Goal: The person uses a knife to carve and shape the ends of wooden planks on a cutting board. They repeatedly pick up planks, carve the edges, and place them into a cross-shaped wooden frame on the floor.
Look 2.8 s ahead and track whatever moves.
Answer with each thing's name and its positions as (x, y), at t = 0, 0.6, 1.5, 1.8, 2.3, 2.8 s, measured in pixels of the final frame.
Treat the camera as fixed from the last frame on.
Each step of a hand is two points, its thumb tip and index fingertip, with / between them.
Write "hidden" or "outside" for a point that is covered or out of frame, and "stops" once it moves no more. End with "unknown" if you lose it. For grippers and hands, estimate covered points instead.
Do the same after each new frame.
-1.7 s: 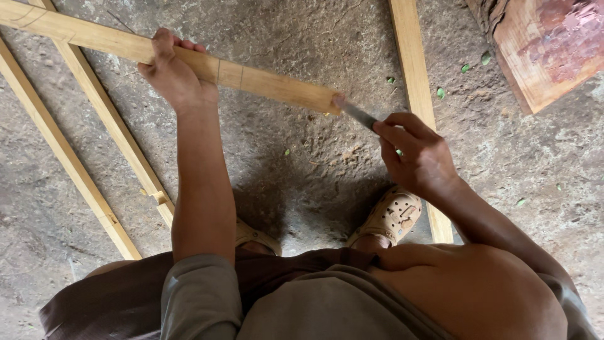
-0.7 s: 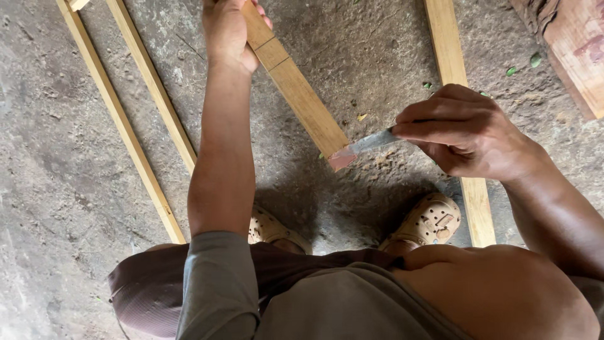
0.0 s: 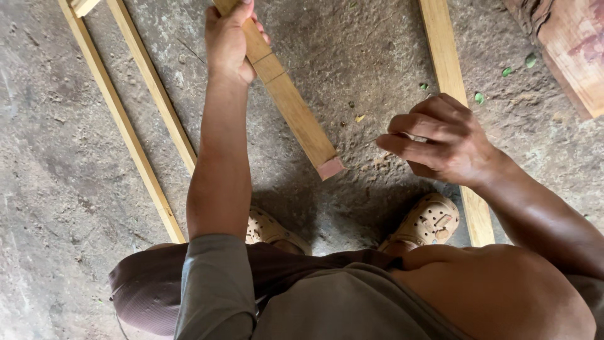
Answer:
short wooden plank with pink ends: (264, 64) (266, 74) (150, 143) (224, 92) (247, 143) (246, 69)
knife: (389, 140) (378, 137) hidden hidden hidden (602, 116)
left hand: outside/(234, 5) (246, 5)/(241, 10) (176, 77)/(164, 66) (184, 140)/(182, 128) (209, 156)/(213, 155) (211, 119)/(205, 109)
right hand: (393, 136)/(384, 142) (390, 133)/(381, 137) (421, 115)/(420, 97) (343, 127)/(328, 103) (373, 98)/(361, 69) (596, 129)/outside

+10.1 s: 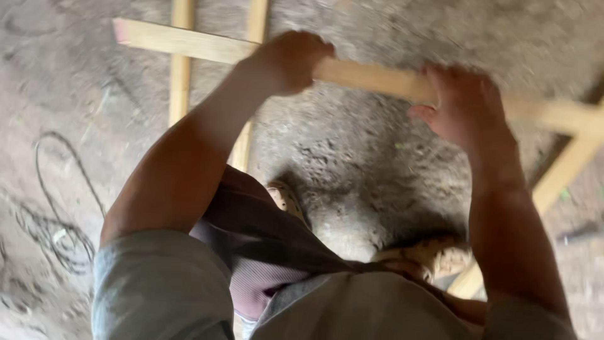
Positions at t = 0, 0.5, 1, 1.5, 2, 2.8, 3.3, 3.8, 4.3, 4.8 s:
short wooden plank with pink ends: (377, 78) (330, 97) (328, 101) (322, 107) (321, 108) (319, 109) (319, 110) (316, 108) stops
long wooden plank with tenon end: (180, 66) (180, 66) (131, 130) (131, 136) (129, 136) (136, 134) (139, 134) (140, 135) stops
right hand: (413, 110)/(424, 67) (364, 126)/(371, 108) (361, 127)/(368, 110) (358, 133)/(362, 118) (354, 131)/(360, 116) (351, 130)/(359, 120) (351, 130)/(359, 120) (348, 129)/(354, 120) stops

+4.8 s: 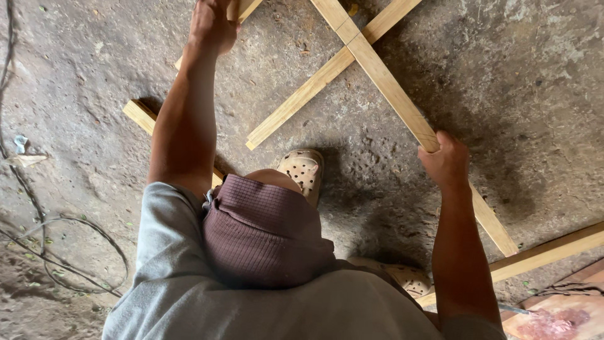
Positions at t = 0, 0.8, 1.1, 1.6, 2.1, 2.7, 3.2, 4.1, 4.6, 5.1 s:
short wooden plank with pink ends: (401, 104) (399, 103) (402, 106) (403, 106) (414, 106) (409, 109) (413, 111) (415, 113) stops
long notched wooden plank: (332, 68) (332, 68) (332, 68) (332, 68) (335, 61) (329, 59) (310, 73) stops
long wooden plank with tenon end: (243, 11) (243, 12) (248, 14) (220, 55) stops
left hand: (239, 24)/outside (240, 23)/outside (240, 25)/outside (265, 30)/outside (321, 85)/(322, 62) (319, 76)/(318, 53) (358, 80)/(353, 65) (349, 79)/(358, 54) (366, 84)/(351, 52) (366, 76)/(330, 39)
right hand: (420, 147)/(433, 142) (419, 149)/(434, 146) (417, 149)/(435, 147) (421, 150)/(433, 143) (433, 149)/(442, 140) (426, 152)/(435, 142) (429, 155)/(439, 142) stops

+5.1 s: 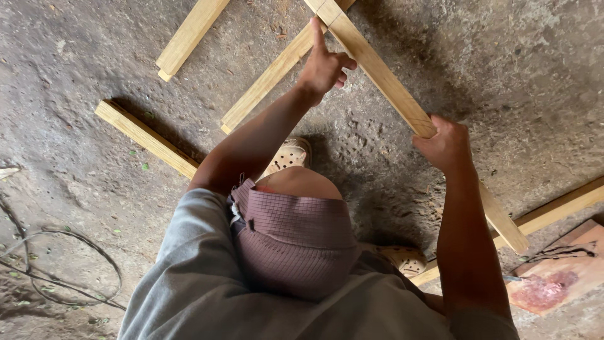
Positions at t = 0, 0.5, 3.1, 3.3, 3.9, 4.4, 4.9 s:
short wooden plank with pink ends: (396, 94) (394, 90) (378, 102) (377, 101) (381, 94) (386, 99) (385, 90)
left hand: (346, 56)/(305, 20) (295, 20)/outside outside outside (318, 25)/outside (281, 59)/(294, 22) (302, 85)/(301, 51)
right hand: (416, 136)/(424, 122) (413, 135)/(420, 120) (363, 87)/(373, 53) (363, 84)/(373, 50) (380, 87)/(373, 52) (394, 108)/(390, 73) (391, 110)/(390, 75)

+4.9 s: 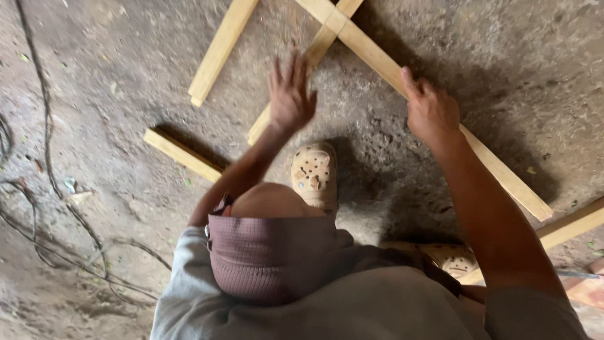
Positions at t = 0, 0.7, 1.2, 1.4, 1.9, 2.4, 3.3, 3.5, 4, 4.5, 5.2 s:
short wooden plank with pink ends: (408, 87) (400, 89) (392, 109) stops
knife: (574, 275) (574, 275) (574, 275) (574, 275) (561, 274) (584, 304) (581, 296) (573, 297) outside outside outside
square wooden board with pink paste: (585, 297) (585, 297) (585, 297) (585, 297) (585, 297) outside outside outside outside outside outside
left hand: (318, 95)/(313, 64) (306, 96)/(291, 65) (339, 81)/(323, 85) (420, 75)/(442, 60) (534, 197)/(539, 188) (547, 203)/(563, 185) outside outside outside outside outside
right hand: (413, 108)/(407, 73) (425, 109)/(423, 73) unknown

